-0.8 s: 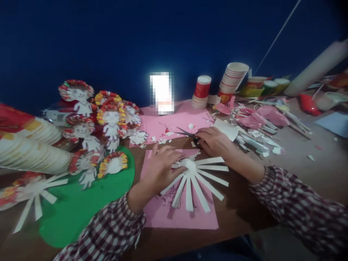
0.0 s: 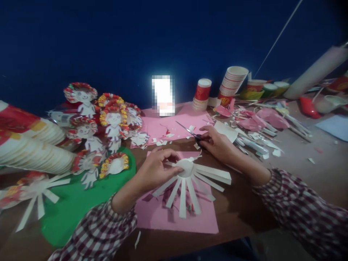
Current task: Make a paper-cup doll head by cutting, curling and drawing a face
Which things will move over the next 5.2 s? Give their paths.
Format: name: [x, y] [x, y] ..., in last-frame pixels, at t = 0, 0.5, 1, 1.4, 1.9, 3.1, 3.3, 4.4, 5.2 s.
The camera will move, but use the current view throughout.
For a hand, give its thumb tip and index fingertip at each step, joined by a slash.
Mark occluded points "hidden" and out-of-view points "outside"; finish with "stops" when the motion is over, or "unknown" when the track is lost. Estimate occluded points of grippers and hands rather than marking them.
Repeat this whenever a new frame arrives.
white paper cup cut into strips: [185, 170] [182, 170] [180, 169] [174, 165] [176, 168] [176, 169] stops
black-handled scissors: [195, 136] [202, 132] [198, 140] [193, 161] [192, 163] [189, 163] [189, 163] [187, 162] [194, 152]
left hand: [183, 168]/[180, 162] [178, 169]/[177, 161] [176, 167]/[175, 160] [170, 162]/[169, 157] [175, 165]/[173, 162] [173, 167]/[169, 151] [173, 166]/[169, 151] [171, 167]/[166, 148] [172, 171]/[170, 159]
right hand: [200, 142]/[197, 130] [203, 140]/[198, 130] [199, 152]/[193, 142] [201, 174]/[191, 168] [203, 179]/[191, 172] [197, 178]/[189, 176] [197, 177]/[188, 176] [194, 174]/[188, 177] [198, 162]/[187, 160]

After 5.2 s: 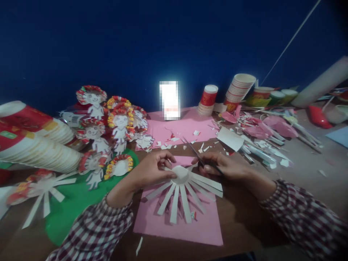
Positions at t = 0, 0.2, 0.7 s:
white paper cup cut into strips: [181, 176] [183, 177] [194, 181]
left hand: [177, 176]/[175, 164] [179, 176]/[176, 170] [195, 175]/[195, 172]
right hand: [204, 169]/[192, 166] [210, 167]/[194, 155] [204, 181]/[194, 164]

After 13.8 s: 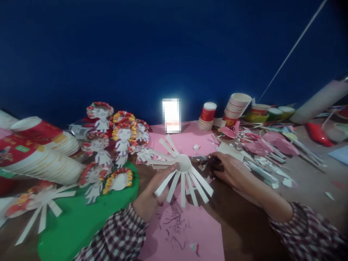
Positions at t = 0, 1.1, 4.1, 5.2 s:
white paper cup cut into strips: hidden [196, 180] [182, 166] [180, 166]
black-handled scissors: [209, 162] hidden [209, 159] [215, 176]
right hand: [214, 170]/[210, 158] [203, 177]/[203, 183] [219, 169]/[207, 161] [215, 181]/[207, 177]

